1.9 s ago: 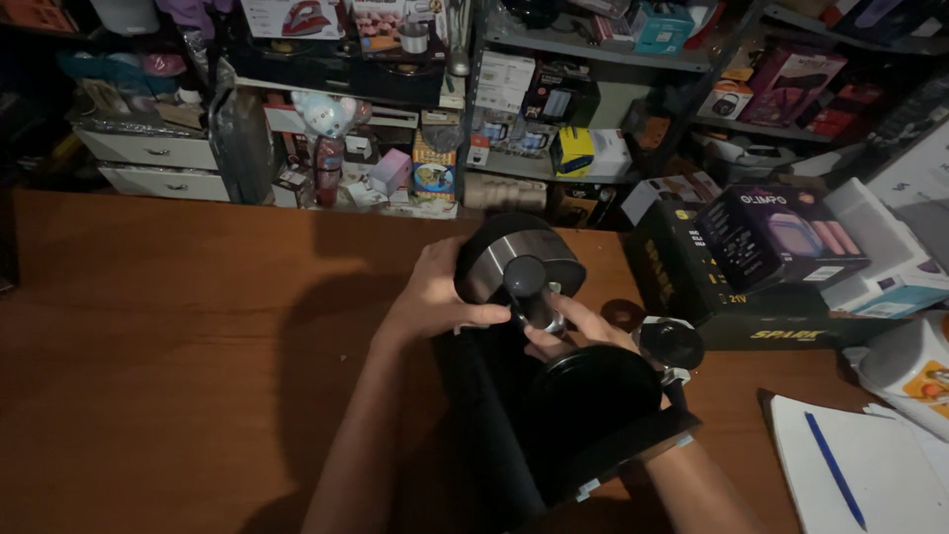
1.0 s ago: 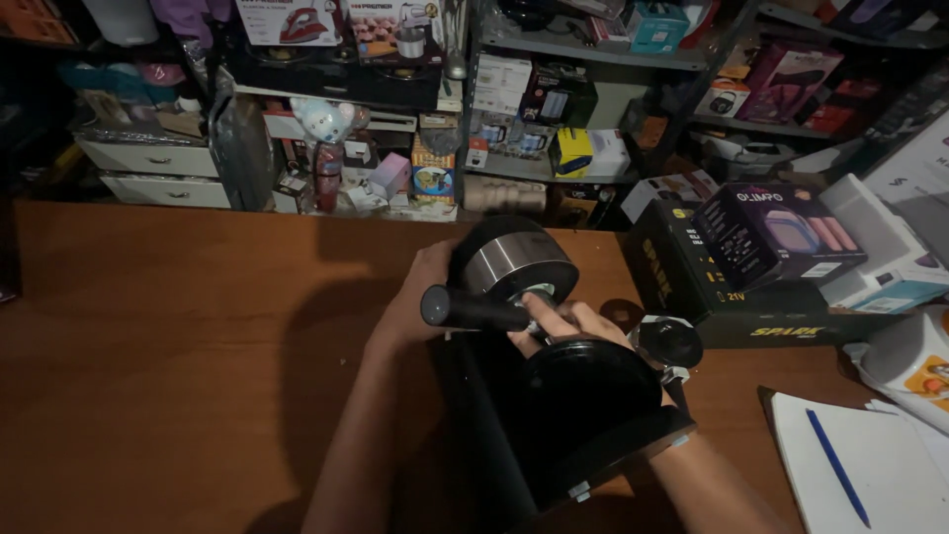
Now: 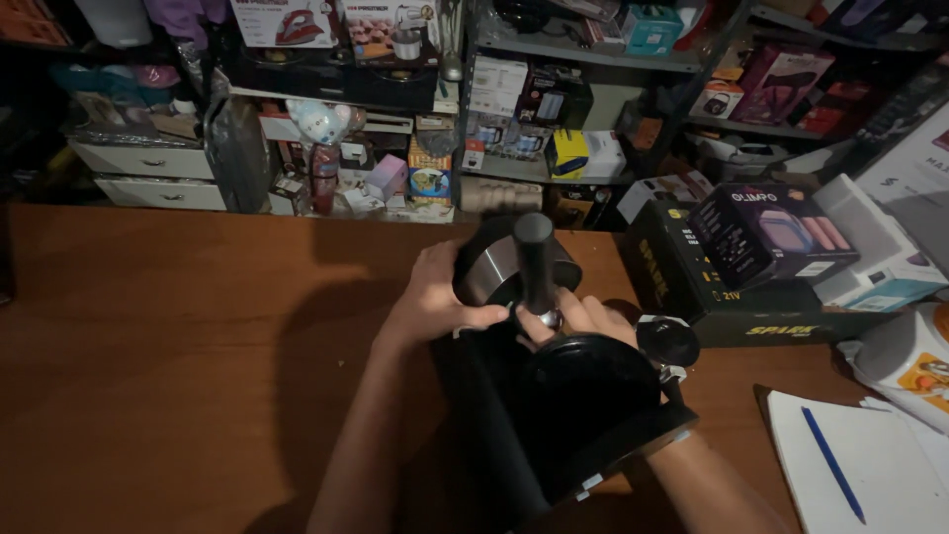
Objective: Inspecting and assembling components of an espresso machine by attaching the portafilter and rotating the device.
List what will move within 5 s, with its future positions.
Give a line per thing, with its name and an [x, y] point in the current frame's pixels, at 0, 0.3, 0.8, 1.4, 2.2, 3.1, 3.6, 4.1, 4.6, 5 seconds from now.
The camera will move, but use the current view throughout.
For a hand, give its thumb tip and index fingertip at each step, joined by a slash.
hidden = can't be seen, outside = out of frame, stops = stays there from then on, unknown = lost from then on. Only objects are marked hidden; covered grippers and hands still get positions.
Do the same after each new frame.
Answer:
black and silver espresso machine: [520, 362] [518, 365] [519, 366] [515, 367] [523, 359] [511, 294] [518, 298] [514, 319] [532, 334] [536, 330]
steel portafilter with black handle: [538, 279] [536, 280] [541, 280] [526, 287] [521, 290] [564, 420] [569, 430] [557, 465] [560, 473] [526, 467]
left hand: [496, 312]/[477, 254] [509, 312]/[476, 274] [504, 310]/[475, 275] [496, 310]/[467, 277] [483, 301]/[464, 207] [516, 325]/[503, 209] [547, 346]/[534, 264] [553, 380]/[548, 326] [572, 449]/[576, 339] [581, 400]/[567, 335]
right hand: [531, 349]/[516, 308] [544, 335]/[522, 314] [529, 344]/[518, 306] [635, 348]/[588, 347] [645, 489]/[602, 440] [571, 401]/[558, 387] [566, 400]/[556, 389] [564, 440]/[572, 444] [572, 456]/[524, 429] [512, 453]/[498, 450]

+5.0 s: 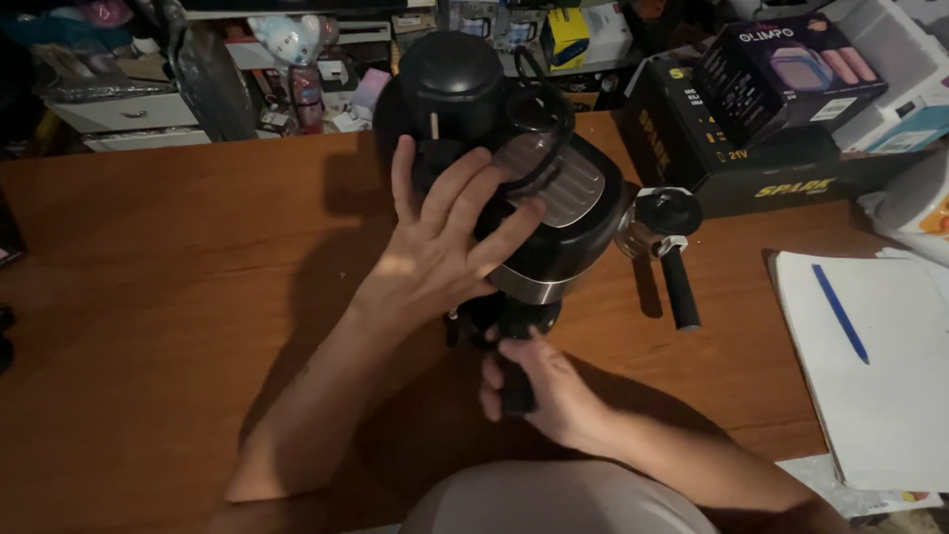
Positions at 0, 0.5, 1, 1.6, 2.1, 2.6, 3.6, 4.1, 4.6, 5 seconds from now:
black and silver espresso machine: [501, 205] [496, 207] [491, 202] [509, 226] [516, 228] [506, 222] [501, 212] [504, 213] [508, 282] [496, 275]
steel portafilter with black handle: [517, 352] [538, 364] [571, 357] [591, 340] [589, 345] [580, 335] [610, 373] [615, 368] [707, 347] [679, 304]
left hand: [557, 274]/[533, 205] [552, 283]/[531, 205] [468, 277]/[501, 200] [525, 286]/[504, 224] [531, 291]/[505, 221] [504, 283]/[502, 219] [474, 264]/[512, 224] [509, 275]/[473, 164] [448, 248]/[410, 105] [445, 229]/[412, 124]
right hand: [503, 341]/[489, 340] [535, 394]/[526, 383] [573, 381]/[553, 377] [581, 344]/[556, 353] [586, 355]/[557, 354] [581, 351]/[546, 343] [631, 418]/[583, 398] [654, 406]/[607, 394] [768, 408]/[691, 386] [720, 339]/[641, 311]

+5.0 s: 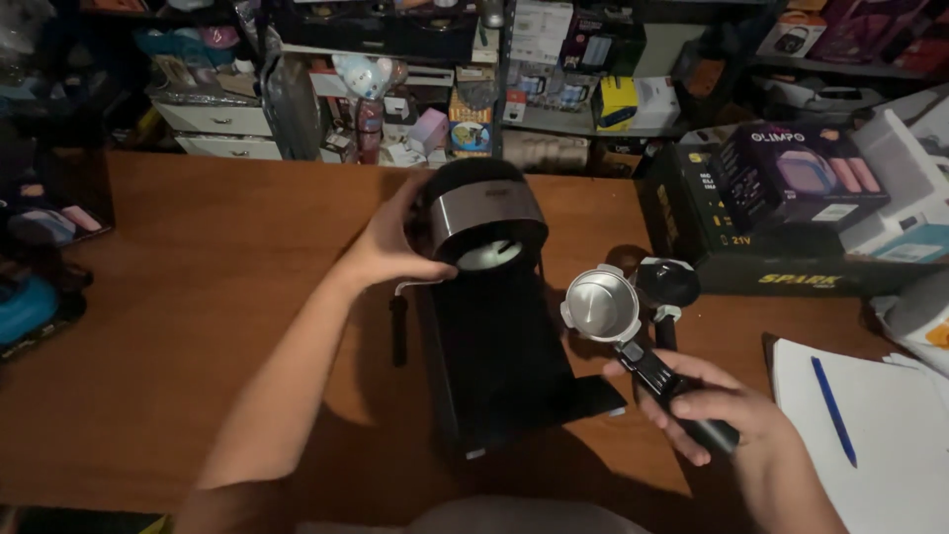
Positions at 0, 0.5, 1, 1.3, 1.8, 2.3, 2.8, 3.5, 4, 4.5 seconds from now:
black and silver espresso machine: [492, 314] [496, 322] [490, 326] [482, 327] [484, 332] [468, 345] [478, 341] [480, 340] [475, 332] [471, 332]
steel portafilter with black handle: [648, 368] [598, 346] [589, 333] [586, 342] [579, 361] [539, 314] [539, 296] [548, 268] stops
left hand: [455, 268]/[444, 178] [450, 283]/[437, 195] [444, 288]/[444, 203] [441, 289]/[437, 207] [439, 284]/[437, 206] [438, 313]/[420, 195] [456, 322]/[450, 194] [459, 318]/[453, 193] [459, 302]/[452, 183] [470, 301]/[452, 183]
right hand: [676, 405]/[615, 368] [621, 394]/[585, 319] [628, 384]/[600, 355] [626, 403]/[600, 372] [628, 385]/[612, 391] [639, 324]/[514, 318] [563, 307]/[545, 292] [545, 261]/[542, 273] [546, 263]/[544, 248] [542, 267]/[540, 255]

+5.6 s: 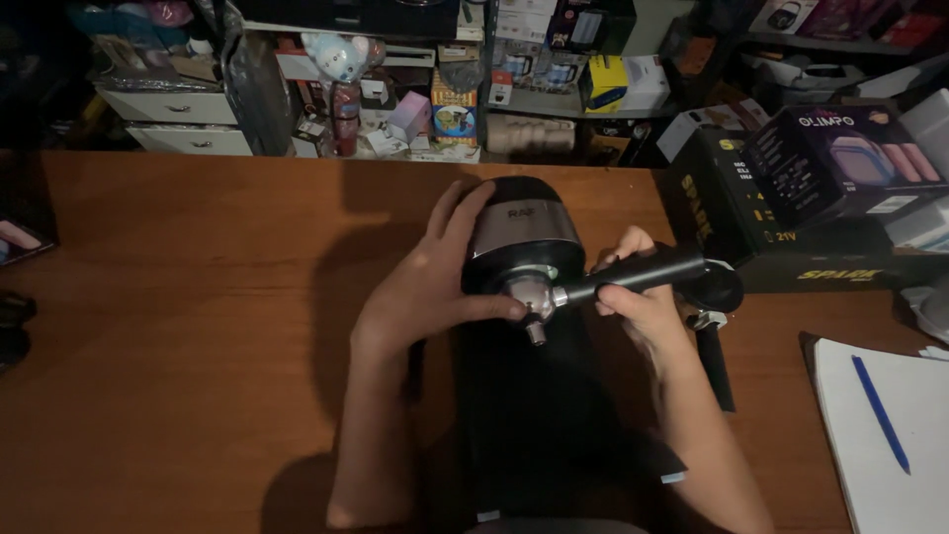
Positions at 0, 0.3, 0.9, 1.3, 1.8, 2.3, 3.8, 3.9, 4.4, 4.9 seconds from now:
left hand: [533, 313]/[492, 179] [531, 345]/[499, 185] [524, 342]/[515, 206] [508, 276]/[507, 211] [515, 289]/[508, 208] [512, 296]/[503, 211] [530, 293]/[524, 208] [529, 288]/[527, 206] [529, 287]/[524, 205] [525, 353]/[526, 203]
right hand: [598, 288]/[620, 257] [602, 292]/[623, 264] [650, 256]/[668, 236] [635, 255]/[640, 271] [637, 257]/[640, 273] [612, 268]/[629, 286] [635, 257]/[620, 260] [633, 260]/[622, 264] [622, 272]/[609, 260] [608, 310]/[612, 264]

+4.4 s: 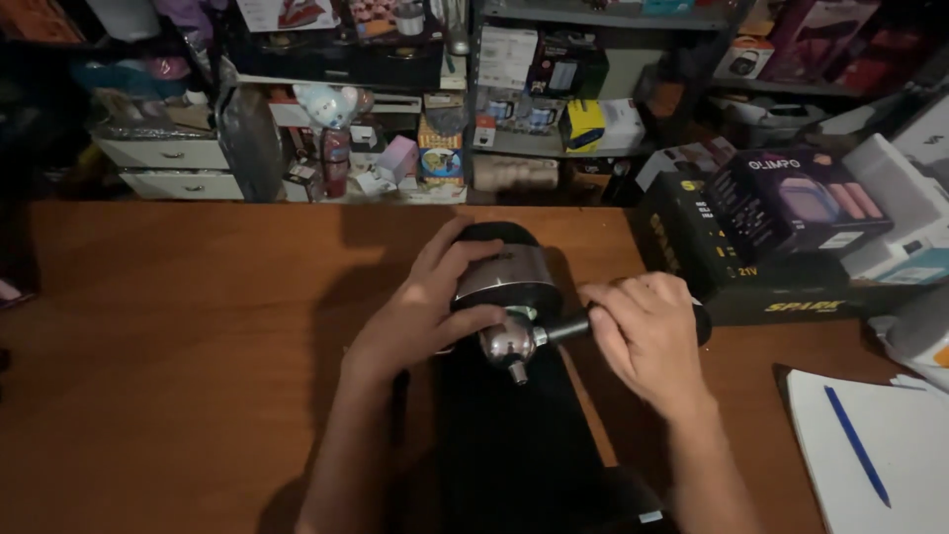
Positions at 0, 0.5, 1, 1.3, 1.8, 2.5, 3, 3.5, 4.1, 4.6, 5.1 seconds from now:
left hand: [507, 321]/[501, 244] [505, 385]/[503, 242] [507, 380]/[505, 242] [516, 375]/[514, 242] [513, 379]/[512, 244] [514, 382]/[512, 243] [514, 381]/[512, 242] [506, 385]/[509, 240] [514, 384]/[518, 242] [498, 301]/[510, 243] [501, 302]/[509, 245]
right hand: [596, 305]/[584, 294] [587, 341]/[587, 297] [582, 342]/[585, 306] [586, 342]/[590, 305] [586, 348]/[592, 293] [583, 347]/[604, 290] [582, 349]/[597, 284] [586, 350]/[594, 302] [584, 351]/[590, 307] [570, 347]/[592, 301] [570, 347]/[593, 304]

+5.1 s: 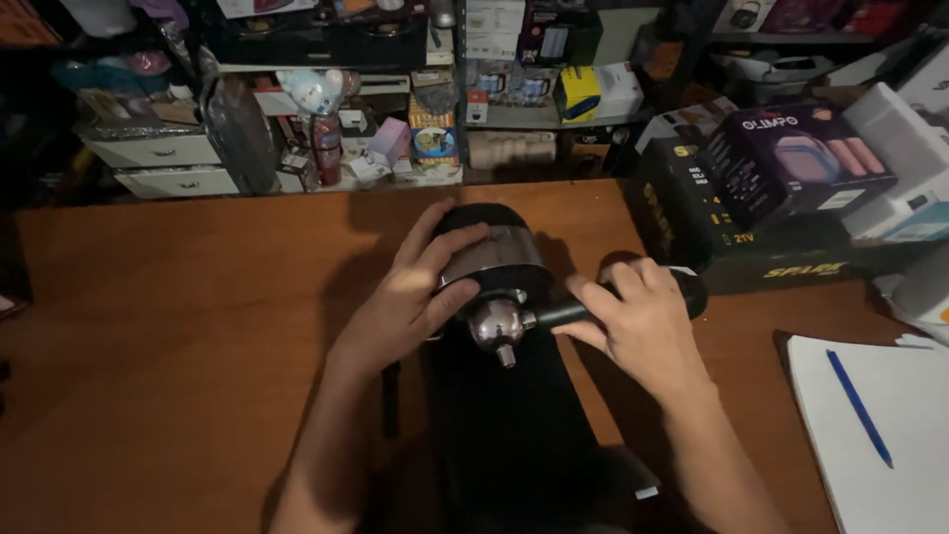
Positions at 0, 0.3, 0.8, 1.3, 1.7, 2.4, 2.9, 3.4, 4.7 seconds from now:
black and silver espresso machine: [503, 372] [497, 380] [457, 391] [473, 386] [493, 352] [517, 306] [521, 291] [521, 305] [519, 306]
steel portafilter with black handle: [566, 311] [558, 314] [507, 314] [526, 314] [583, 315] [624, 394] [638, 352] [640, 366] [636, 368]
left hand: [476, 287]/[483, 229] [463, 297]/[467, 227] [421, 358]/[369, 235] [434, 329]/[392, 235] [486, 336]/[431, 166] [487, 361]/[481, 344] [500, 362]/[521, 365] [500, 465]/[485, 341] [454, 211]/[467, 150]
right hand: [553, 327]/[574, 283] [547, 341]/[567, 260] [536, 366]/[566, 341] [540, 382]/[537, 334] [549, 378]/[566, 298] [544, 342]/[570, 261] [545, 355]/[584, 263] [569, 356]/[594, 269] [656, 294]/[619, 270]

